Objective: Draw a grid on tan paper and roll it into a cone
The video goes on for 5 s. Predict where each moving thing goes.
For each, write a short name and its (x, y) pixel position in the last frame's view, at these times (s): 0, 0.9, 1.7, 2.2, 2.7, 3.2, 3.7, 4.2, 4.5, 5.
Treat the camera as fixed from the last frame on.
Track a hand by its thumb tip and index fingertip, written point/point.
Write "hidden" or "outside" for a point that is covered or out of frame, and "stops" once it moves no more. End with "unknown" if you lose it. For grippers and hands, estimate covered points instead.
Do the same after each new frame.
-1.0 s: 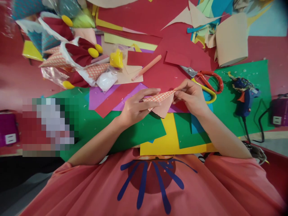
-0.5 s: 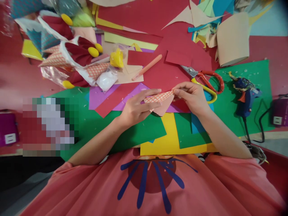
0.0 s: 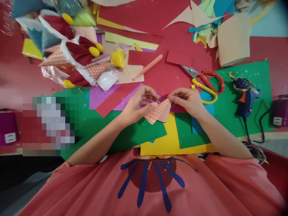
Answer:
tan paper cone with orange grid: (160, 112) (162, 114) (158, 100) (164, 105) (161, 92) (161, 97) (166, 113) (168, 125) (168, 120) (165, 115)
left hand: (159, 104)/(155, 97) (164, 111)/(163, 109) (162, 101)/(159, 97) (158, 98)/(156, 93) (152, 89)/(147, 88) (145, 88)/(149, 92) (158, 111)/(155, 111) (155, 130)/(161, 132) (160, 121)/(161, 122) (167, 109)/(157, 113)
right hand: (168, 98)/(169, 99) (167, 98)/(167, 100) (159, 112)/(165, 98) (167, 107)/(167, 103) (173, 96)/(177, 90) (173, 95)/(176, 95) (175, 99)/(174, 100) (175, 110)/(177, 115) (170, 108)/(173, 112) (163, 104)/(166, 109)

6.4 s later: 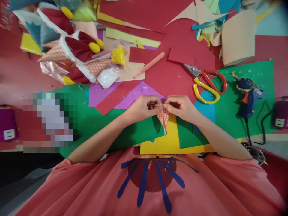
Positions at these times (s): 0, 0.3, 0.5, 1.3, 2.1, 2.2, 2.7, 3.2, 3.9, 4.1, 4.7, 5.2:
tan paper cone with orange grid: (164, 118) (164, 118) (164, 118) (163, 117) (162, 99) (161, 97) (160, 92) (161, 90) (160, 90) (160, 90) (158, 92) (158, 92)
left hand: (167, 110)/(159, 111) (165, 109)/(158, 111) (164, 109)/(158, 111) (163, 108)/(157, 111) (162, 95)/(153, 100) (161, 93)/(153, 98) (162, 97)/(152, 86) (155, 91)/(152, 92) (152, 89)/(151, 92) (152, 89)/(150, 91) stops
right hand: (163, 106)/(166, 111) (162, 105)/(166, 110) (163, 104)/(166, 109) (163, 103)/(165, 109) (157, 112)/(159, 99) (160, 107)/(161, 99) (165, 100)/(165, 99) (167, 101)/(170, 86) (171, 97)/(171, 96) (171, 99)/(170, 97) (172, 100)/(173, 99) (172, 99)/(171, 97)

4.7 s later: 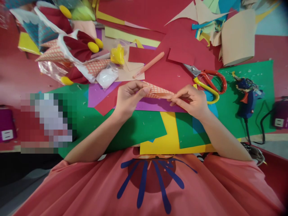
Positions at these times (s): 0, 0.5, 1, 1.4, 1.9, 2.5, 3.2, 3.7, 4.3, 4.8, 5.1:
left hand: (151, 87)/(147, 90) (152, 88)/(148, 91) (154, 93)/(149, 91) (155, 91)/(150, 92) (157, 94)/(155, 92) (158, 92)/(157, 91) (158, 96)/(157, 95) (153, 93)/(152, 91) (156, 95)/(154, 95) (155, 96)/(157, 95) (158, 99)/(159, 96)
right hand: (172, 100)/(173, 99) (171, 99)/(171, 97) (173, 98)/(171, 96) (174, 95)/(172, 94) (166, 101)/(164, 88) (167, 98)/(166, 97) (167, 99)/(167, 93) (170, 99)/(169, 99) (171, 98)/(172, 98) (169, 97)/(172, 98) (169, 97)/(169, 97)

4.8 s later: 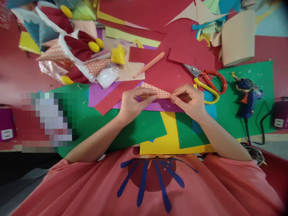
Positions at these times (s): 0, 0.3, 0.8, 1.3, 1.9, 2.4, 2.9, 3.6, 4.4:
left hand: (155, 96)/(157, 95) (158, 99)/(160, 95) (156, 97)/(157, 95) (158, 101)/(159, 100) (156, 98)/(157, 96) (158, 97)/(155, 95) (153, 97)/(151, 99) (151, 94)/(149, 98) (154, 97)/(147, 99)
right hand: (169, 97)/(172, 98) (170, 96)/(169, 96) (175, 94)/(174, 97) (165, 102)/(171, 104) (171, 94)/(169, 101) (168, 103)/(168, 103) (169, 101)/(170, 102) (171, 98)/(170, 93) (168, 99)/(170, 101)

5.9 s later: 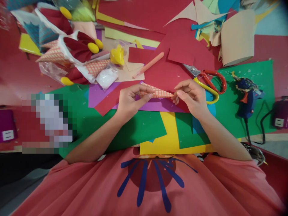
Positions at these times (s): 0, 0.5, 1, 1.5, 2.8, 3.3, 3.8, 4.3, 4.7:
tan paper cone with orange grid: (156, 92) (158, 93) (159, 90) (159, 89) (160, 91) (158, 118) (159, 113) stops
left hand: (151, 94)/(153, 92) (155, 97)/(157, 94) (152, 93)/(151, 89) (151, 92)/(152, 86) (156, 95)/(155, 88) (169, 117)/(166, 117) (170, 111)/(166, 110) (168, 111)/(168, 108) (170, 114)/(167, 109)
right hand: (176, 92)/(176, 90) (168, 98)/(170, 95) (170, 95)/(174, 91) (170, 94)/(175, 91) (174, 90)/(178, 89) (167, 108)/(165, 103) (162, 105)/(164, 102) (162, 105)/(167, 104) (161, 105)/(167, 105)

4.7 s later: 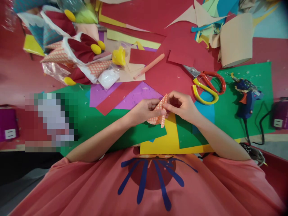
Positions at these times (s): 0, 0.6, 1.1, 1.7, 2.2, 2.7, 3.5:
tan paper cone with orange grid: (159, 112) (160, 113) (155, 102) (156, 103) (157, 104) (158, 102) (156, 107)
left hand: (171, 114)/(168, 109) (171, 115)/(167, 109) (164, 104)/(158, 95) (165, 101)/(158, 98) (166, 103)/(158, 99) (163, 100)/(163, 98) (159, 105)/(166, 92)
right hand: (161, 105)/(167, 105) (164, 101)/(166, 103) (156, 108)/(159, 108) (159, 109)/(164, 108) (157, 113)/(162, 109) (162, 103)/(165, 106) (198, 114)/(193, 104)

